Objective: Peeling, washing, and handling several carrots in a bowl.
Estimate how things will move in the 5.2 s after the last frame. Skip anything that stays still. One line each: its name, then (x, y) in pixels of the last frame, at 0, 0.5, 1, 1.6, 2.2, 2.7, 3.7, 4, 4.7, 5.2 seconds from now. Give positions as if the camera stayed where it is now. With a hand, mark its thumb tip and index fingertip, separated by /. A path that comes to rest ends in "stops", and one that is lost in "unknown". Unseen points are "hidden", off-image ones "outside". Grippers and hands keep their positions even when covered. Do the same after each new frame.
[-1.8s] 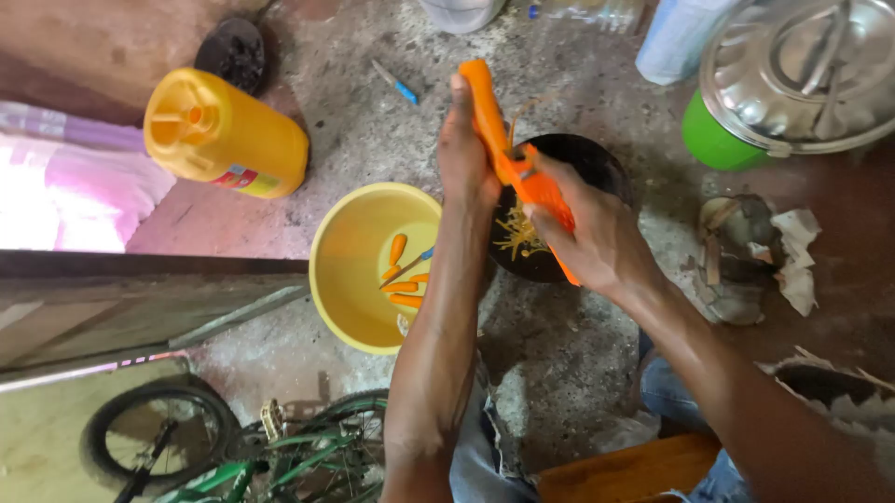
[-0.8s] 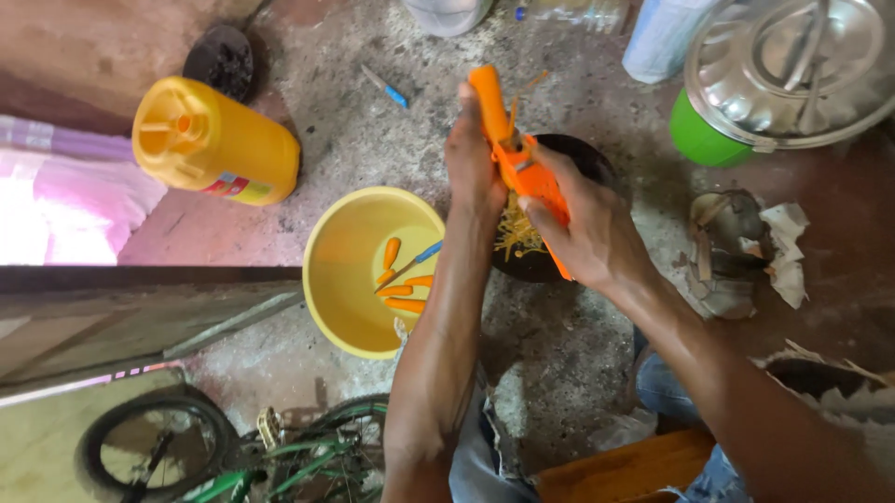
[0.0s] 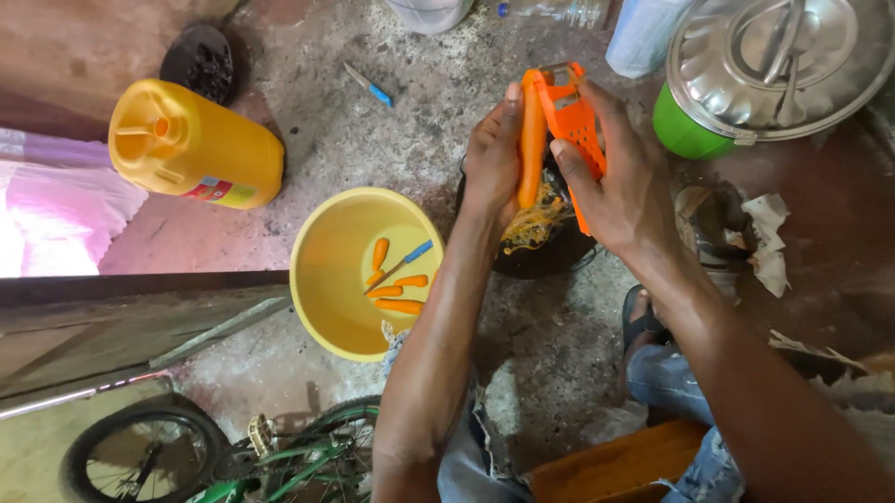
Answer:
orange plastic peeler-grater: (573, 136) (544, 210) (608, 139) (528, 221) (602, 132) (525, 217) (548, 210) (586, 144) (589, 148) (560, 186)
large carrot: (531, 140) (442, 108) (556, 145) (441, 104) (552, 143) (458, 101) (472, 96) (533, 121) (558, 138) (488, 97)
left hand: (509, 93)/(545, 94) (401, 95)/(436, 65) (546, 99)/(578, 109) (399, 85)/(443, 56) (538, 102)/(570, 109) (417, 76)/(460, 61) (435, 71)/(479, 52) (520, 81)/(554, 86) (544, 104)/(565, 89) (456, 66)/(497, 74)
right hand: (559, 147)/(590, 81) (536, 223)/(548, 160) (590, 148)/(622, 84) (522, 233)/(530, 170) (583, 148)/(617, 78) (521, 228)/(528, 167) (538, 216)/(552, 159) (573, 154)/(602, 88) (577, 148)/(593, 98) (546, 189)/(569, 131)

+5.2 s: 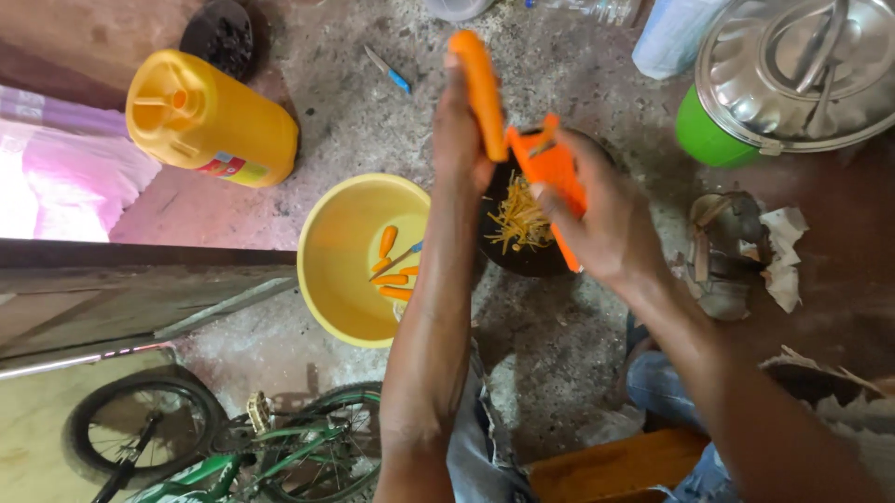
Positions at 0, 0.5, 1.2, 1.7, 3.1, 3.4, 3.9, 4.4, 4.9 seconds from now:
orange plastic peeler-grater: (554, 184) (533, 189) (591, 124) (538, 215) (590, 140) (575, 148) (555, 175) (529, 190) (521, 203)
large carrot: (481, 94) (488, 97) (542, 129) (475, 88) (539, 112) (542, 107) (478, 100) (481, 93) (451, 115)
left hand: (448, 61)/(490, 69) (458, 70)/(488, 55) (527, 83)/(560, 97) (436, 68)/(479, 65) (516, 72)/(560, 71) (515, 70)/(555, 63) (451, 71)/(490, 79) (452, 67)/(490, 76) (421, 75)/(464, 61)
right hand: (540, 188)/(563, 129) (523, 200)/(539, 136) (569, 138)/(606, 71) (531, 226)/(543, 166) (571, 149)/(607, 85) (561, 156)/(584, 89) (541, 183)/(560, 120) (520, 205)/(534, 144) (509, 213)/(522, 147)

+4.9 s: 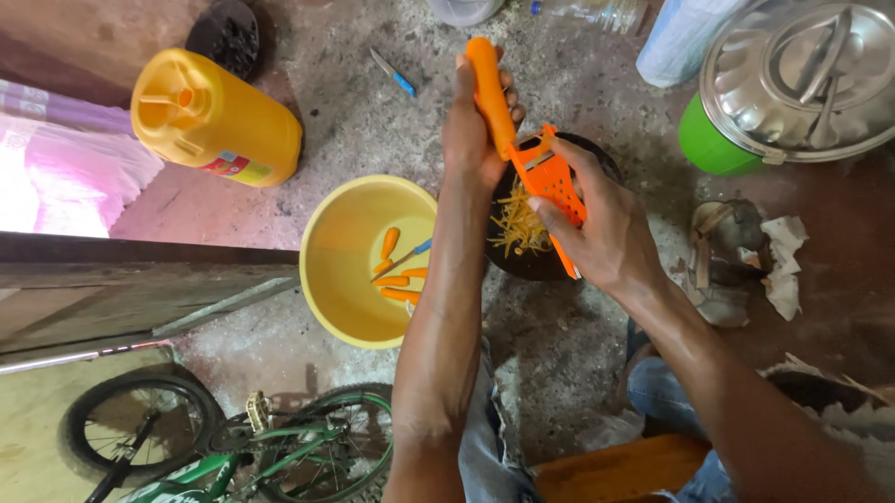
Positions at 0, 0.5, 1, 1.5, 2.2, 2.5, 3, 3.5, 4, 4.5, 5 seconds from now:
orange plastic peeler-grater: (552, 193) (568, 175) (515, 229) (450, 232) (415, 274) (389, 287) (396, 248) (376, 263) (327, 219) (369, 173) (369, 159)
yellow plastic basin: (379, 261) (379, 261) (379, 261) (379, 261) (379, 261) (388, 248) (377, 217) (358, 245) (327, 198) (397, 156) (393, 146)
yellow jerrycan: (215, 119) (215, 119) (215, 119) (215, 119) (215, 119) (215, 119) (215, 119) (215, 119) (215, 119) (215, 119) (142, 94)
blue-handled knife: (404, 258) (404, 258) (404, 258) (404, 258) (404, 258) (404, 258) (405, 217) (391, 231) (350, 200) (394, 167) (402, 155)
large carrot: (492, 98) (423, 112) (359, 204) (377, 228) (396, 254) (402, 263) (424, 233) (394, 249) (337, 197) (394, 162) (397, 157)
short thick carrot: (389, 242) (389, 242) (389, 242) (389, 242) (389, 242) (389, 242) (380, 216) (368, 232) (323, 207) (375, 157) (384, 136)
small thin carrot: (382, 265) (382, 265) (382, 265) (382, 265) (382, 265) (382, 265) (375, 235) (350, 231) (329, 227) (370, 170) (377, 148)
medium carrot: (392, 281) (392, 281) (392, 281) (392, 281) (392, 281) (392, 281) (403, 239) (384, 234) (368, 229) (404, 190) (399, 179)
long carrot: (400, 295) (400, 295) (400, 295) (400, 295) (400, 295) (400, 295) (408, 251) (397, 264) (361, 238) (398, 199) (390, 186)
medium carrot: (415, 272) (415, 272) (415, 272) hidden hidden hidden hidden (421, 229) (397, 206) (432, 179) (435, 180)
slightly curved carrot: (445, 273) (445, 273) (445, 273) (445, 273) (445, 273) (445, 273) (448, 232) (436, 241) (403, 216) (445, 195) (438, 197)
left hand: (457, 60)/(501, 49) (386, 76)/(422, 60) (373, 157)/(387, 158) (437, 246)/(415, 236) (406, 253)/(416, 247) (394, 307)/(371, 332) (456, 260)/(450, 255) (364, 274)/(352, 259) (341, 269)/(332, 263) (244, 124)/(215, 127) (199, 76)/(188, 97)
right hand: (539, 202)/(558, 138) (564, 193)/(598, 126) (516, 207)/(508, 218) (454, 212)/(437, 223) (430, 264)/(430, 232) (424, 256)/(425, 227) (433, 227)/(434, 200) (452, 214)/(458, 191) (530, 184)/(526, 163) (490, 169)/(501, 178) (471, 198)/(478, 205)

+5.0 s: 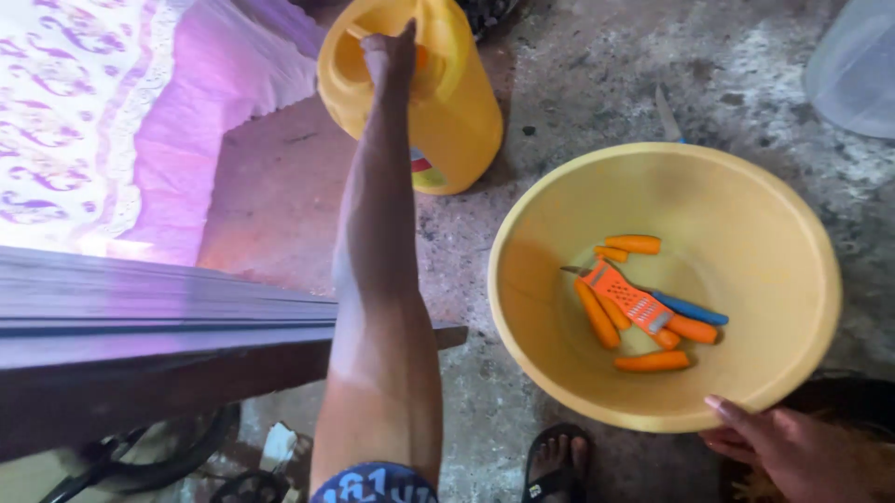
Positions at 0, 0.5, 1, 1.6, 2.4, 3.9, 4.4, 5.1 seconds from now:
orange plastic peeler-grater: (626, 296) (627, 306) (616, 339) (686, 385) (686, 383) (583, 281) (595, 302) (599, 348)
yellow plastic basin: (664, 286) (638, 288) (632, 312) (658, 332) (667, 315) (615, 275) (609, 290) (640, 289)
yellow jerrycan: (411, 87) (442, 107) (513, 192) (551, 213) (529, 218) hidden hidden (442, 197)
blue-handled knife: (657, 298) (660, 313) (667, 350) (730, 383) (722, 366) (626, 279) (602, 261) (594, 292)
large carrot: (685, 327) (689, 340) (670, 371) (732, 405) (724, 394) hidden hidden hidden
short thick carrot: (633, 245) (630, 260) (621, 303) (663, 329) (663, 324) (606, 249) (564, 275) (556, 307)
small thin carrot: (611, 254) (611, 271) (626, 297) (651, 342) hidden (582, 256) hidden hidden
medium carrot: (613, 309) (610, 323) (596, 349) (631, 384) (641, 381) (563, 297) hidden hidden
long carrot: (597, 313) (601, 325) (591, 366) (638, 411) (651, 417) (552, 302) hidden hidden
medium carrot: (663, 337) (655, 345) (630, 362) (654, 376) (665, 369) hidden hidden hidden
slightly curved carrot: (653, 362) (646, 369) (624, 389) (642, 401) (658, 392) (579, 307) (599, 333) (608, 354)
left hand: (404, 21)/(373, 38) (389, 42)/(400, 69) (484, 128)/(485, 131) (494, 141)/(513, 158) (520, 169)/(534, 179) unknown
right hand: (719, 408)/(708, 407) (697, 392)/(682, 395) (706, 399)/(687, 403) (734, 418)/(721, 447) (744, 367)/(777, 369) (707, 359)/(703, 365) (700, 354)/(703, 344) (766, 335)/(762, 343)

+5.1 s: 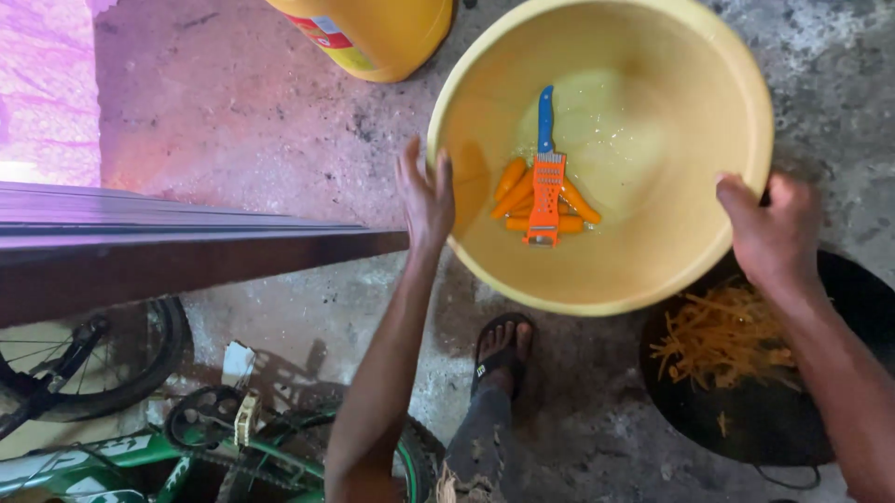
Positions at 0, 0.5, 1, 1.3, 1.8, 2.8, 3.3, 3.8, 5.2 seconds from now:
orange plastic peeler-grater: (545, 200) (657, 263) (552, 373) (492, 410) (420, 470) (572, 345) (607, 316) (683, 383) (498, 436)
yellow plastic basin: (600, 151) (647, 241) (538, 364) (465, 416) (383, 447) (532, 306) (564, 276) (678, 384) (537, 429)
blue-handled knife: (545, 145) (618, 170) (514, 284) (492, 301) (474, 305) outside outside hidden hidden
short thick carrot: (510, 177) (536, 186) (494, 282) (467, 296) (441, 292) (476, 263) (488, 253) (521, 274) hidden
slightly curved carrot: (565, 224) (600, 283) (529, 423) (458, 473) (406, 460) hidden hidden hidden hidden
left hand: (444, 159)/(413, 139) (485, 260)/(468, 238) (461, 390)/(454, 384) (408, 379)/(383, 367) (438, 371)/(427, 353) unknown
right hand: (724, 188)/(719, 197) (754, 210)/(762, 212) (647, 257)/(667, 226) (539, 249)/(537, 241) (513, 280)/(512, 265) outside outside outside (520, 274)/(546, 240)

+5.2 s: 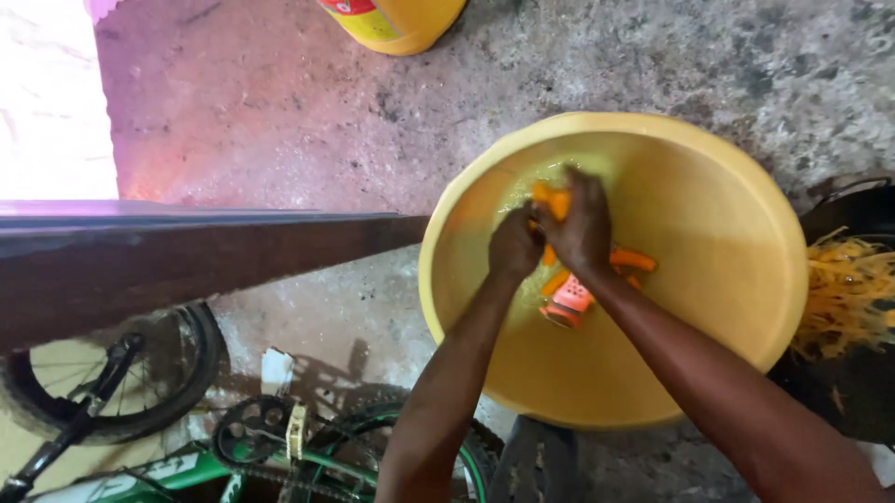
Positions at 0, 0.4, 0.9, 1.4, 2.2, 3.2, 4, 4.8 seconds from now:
yellow plastic basin: (614, 270) (614, 270) (614, 270) (581, 229) (609, 258) stops
left hand: (544, 228)/(537, 212) (516, 206)/(508, 197) (535, 224)/(533, 223) (568, 390)/(570, 371) (556, 232)/(543, 210) (492, 198)/(512, 204) (497, 204)/(500, 202) (475, 204)/(491, 199)
right hand: (541, 206)/(564, 168) (532, 232)/(524, 197) (544, 217)/(541, 193) (543, 268)/(542, 227) (532, 242)/(537, 214) (541, 127)/(518, 158) (539, 224)/(534, 218) (504, 187)/(511, 219)

